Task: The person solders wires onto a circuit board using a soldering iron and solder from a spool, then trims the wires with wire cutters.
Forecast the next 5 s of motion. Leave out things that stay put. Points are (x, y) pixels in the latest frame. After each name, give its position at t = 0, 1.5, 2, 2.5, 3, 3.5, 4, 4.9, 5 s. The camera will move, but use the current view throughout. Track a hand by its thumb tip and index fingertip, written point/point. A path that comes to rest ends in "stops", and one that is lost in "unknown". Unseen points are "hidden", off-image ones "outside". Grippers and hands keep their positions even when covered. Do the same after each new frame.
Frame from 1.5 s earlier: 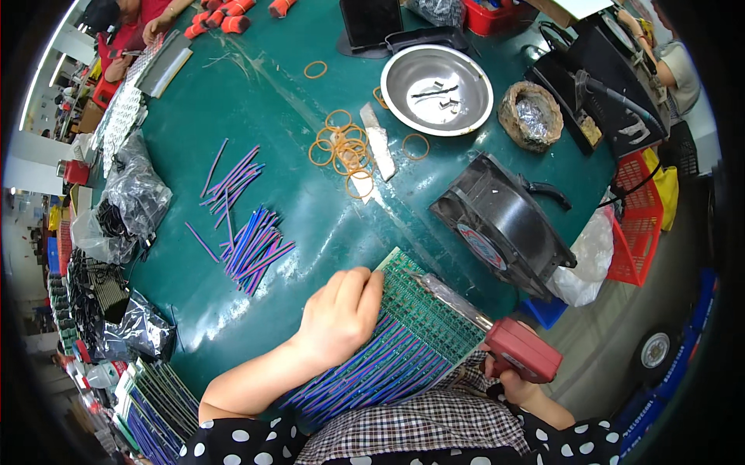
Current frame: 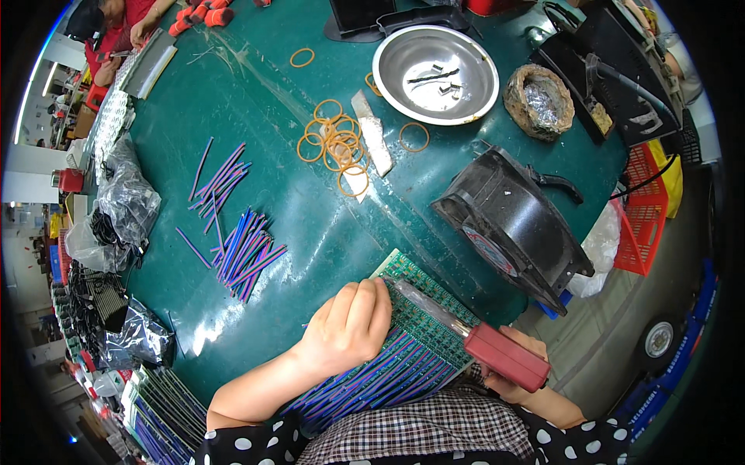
red-handled soldering gun: (495, 349) (519, 340) (526, 348) (529, 349) (531, 351) (531, 347) (532, 350) (520, 350) (516, 349)
blue and purple wire: (382, 278) (381, 272) (348, 300) stops
blue and purple wire: hidden hidden hidden (272, 259) (282, 285) stops
blue and purple wire: hidden hidden hidden hidden hidden (271, 233) (284, 255) (383, 286) (385, 288)
left hand: (372, 299)/(374, 282) (371, 307)/(382, 281) (271, 257)/(268, 244) (269, 261)/(263, 257) (278, 252)/(278, 248) (276, 243)/(276, 247) (253, 257)/(232, 237) (379, 311)/(387, 294) (378, 311)/(386, 293)
right hand: (465, 385)/(491, 333) (490, 379)/(512, 321) (514, 388)/(518, 328) (512, 387)/(523, 326) (522, 386)/(518, 340) (518, 389)/(527, 324) (524, 385)/(519, 339) (491, 377)/(512, 333) (483, 377)/(505, 334)

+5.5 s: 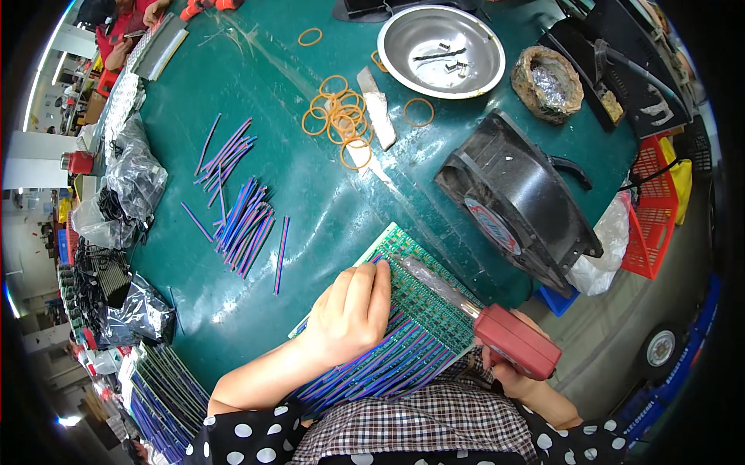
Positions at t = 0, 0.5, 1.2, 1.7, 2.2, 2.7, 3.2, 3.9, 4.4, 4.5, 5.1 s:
red-handled soldering gun: (504, 334) (500, 338) (510, 341) (496, 336) (509, 336) (524, 335) (527, 335) (523, 334) (515, 340) (511, 340) (500, 338)
blue and purple wire: (281, 256) (281, 256) (281, 256) (281, 256) (281, 256) (281, 256) (273, 232) (319, 242) (389, 267) stops
blue and purple wire: (377, 260) (379, 259) (379, 259) (380, 259) (379, 258) (351, 292) (351, 292) (351, 292) hidden hidden hidden
left hand: (374, 285)/(383, 261) (374, 287)/(383, 261) (373, 288)/(384, 262) (374, 289)/(383, 262) (375, 289)/(385, 262) (313, 251)/(305, 240) (252, 209)/(254, 214) (309, 251)/(315, 240) (381, 288)/(390, 269) stops
right hand: (475, 371)/(494, 314) (472, 377)/(492, 327) (485, 376)/(501, 325) (466, 366)/(487, 328) (481, 373)/(504, 313) (493, 369)/(517, 318) (499, 366)/(516, 318) (494, 366)/(511, 325) (484, 368)/(494, 338) (482, 367)/(496, 332) (467, 375)/(493, 325)

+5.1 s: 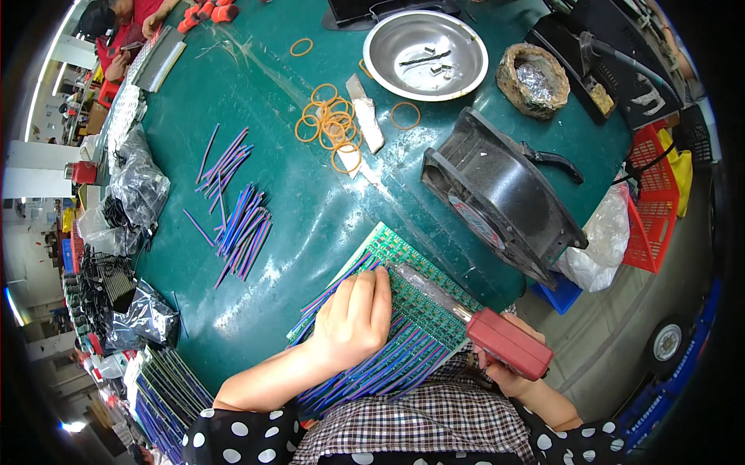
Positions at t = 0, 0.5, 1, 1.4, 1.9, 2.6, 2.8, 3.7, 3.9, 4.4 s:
red-handled soldering gun: (496, 336) (504, 339) (495, 339) (500, 343) (502, 343) (492, 340) (491, 340) (488, 328) (487, 335) (636, 362)
right hand: (464, 373)/(489, 322) (478, 378)/(510, 309) (466, 375)/(493, 321) (470, 377)/(498, 323) (487, 380)/(489, 331) (468, 373)/(499, 314) (473, 378)/(498, 313) (464, 359)/(488, 308) (466, 367)/(489, 316) (596, 397)/(601, 342)

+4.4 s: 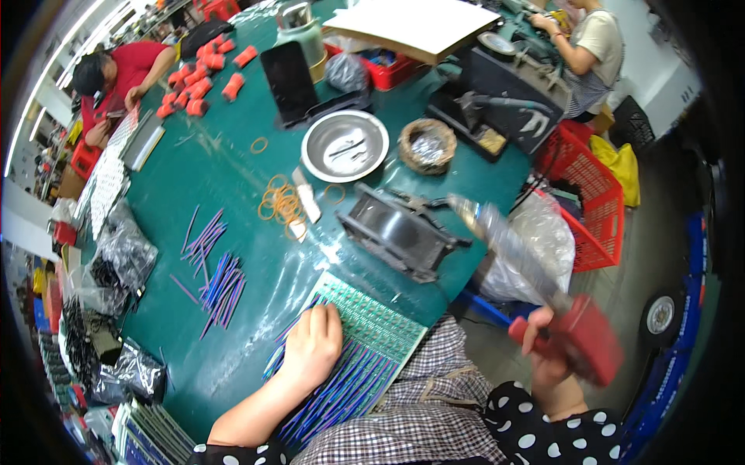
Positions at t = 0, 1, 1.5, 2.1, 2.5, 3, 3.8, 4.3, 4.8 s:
red-handled soldering gun: (573, 325) (451, 339) (444, 343) (520, 191) (497, 343) (460, 337) (466, 332) (486, 338) (485, 345)
blue and purple wire: hidden hidden hidden hidden hidden hidden hidden (240, 284) (326, 310)
left hand: (329, 327)/(330, 307) (333, 332)/(331, 306) (332, 331)/(331, 307) (332, 329)/(331, 311) (335, 333)/(332, 310) (335, 330)/(332, 309) (334, 330)/(331, 309) (246, 301)/(242, 293) (319, 321)/(319, 308)
right hand: (539, 364)/(532, 324) (434, 369)/(439, 330) (428, 377)/(438, 326) (510, 224)/(512, 206) (471, 385)/(474, 335) (443, 371)/(446, 334) (454, 371)/(459, 319) (480, 375)/(478, 331) (472, 379)/(481, 327)

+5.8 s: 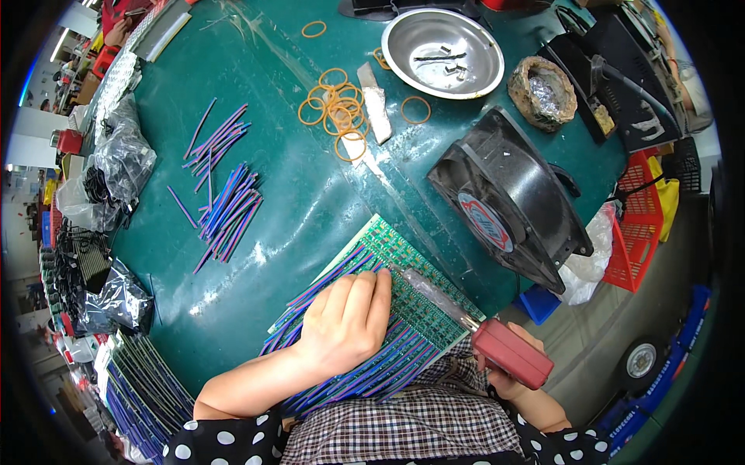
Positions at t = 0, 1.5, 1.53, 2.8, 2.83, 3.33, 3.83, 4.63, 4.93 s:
red-handled soldering gun: (501, 345) (500, 345) (503, 344) (519, 340) (520, 340) (523, 336) (522, 337) (515, 343) (517, 346)
blue and purple wire: (383, 269) (384, 269) (384, 269) (385, 267) (386, 267) (353, 298) (353, 298) (353, 298) hidden
blue and purple wire: hidden hidden hidden hidden hidden (253, 201) (280, 217) (281, 215) (383, 273)
left hand: (373, 301)/(383, 269) (373, 288)/(384, 272) (373, 288)/(385, 272) (375, 295)/(382, 270) (377, 295)/(384, 270) (252, 216)/(244, 203) (276, 215)/(278, 207) (276, 223)/(274, 215) (378, 288)/(383, 276)
right hand: (468, 381)/(492, 329) (467, 378)/(495, 330) (470, 378)/(496, 331) (488, 379)/(508, 320) (491, 378)/(512, 318) (500, 375)/(518, 318) (500, 374)/(516, 320) (495, 378)/(512, 322) (484, 372)/(516, 326)

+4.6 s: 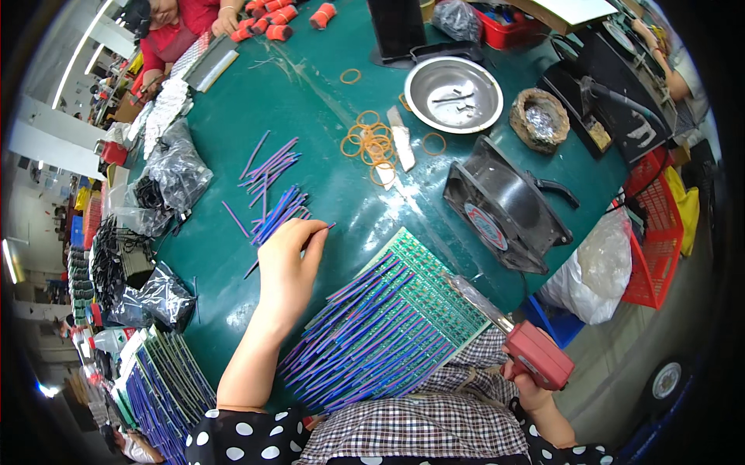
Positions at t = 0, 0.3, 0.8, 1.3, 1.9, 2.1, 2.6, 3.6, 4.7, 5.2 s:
red-handled soldering gun: (529, 348) (531, 351) (518, 354) (513, 350) (517, 353) (513, 354) (512, 355) (537, 349) stops
blue and purple wire: (326, 228) (409, 276) (412, 280) (413, 280) (414, 281) (415, 282) (415, 282) (394, 304) hidden hidden
blue and purple wire: hidden hidden hidden hidden hidden hidden hidden hidden (311, 222) (326, 226)
left hand: (322, 234)/(321, 227) (405, 290)/(409, 278) (403, 303)/(414, 279) (403, 304)/(414, 280) (405, 303)/(415, 281) (407, 301)/(416, 282) (404, 305)/(415, 283) (355, 266)/(357, 248) (308, 232)/(306, 227) (324, 231)/(323, 228)
right hand: (509, 380)/(526, 329) (500, 376)/(530, 332) (496, 385)/(513, 338) (491, 376)/(506, 341) (502, 384)/(511, 341) (491, 384)/(511, 339) (497, 389)/(505, 347) (515, 388)/(533, 335) (514, 384)/(527, 336) (515, 383)/(527, 337)

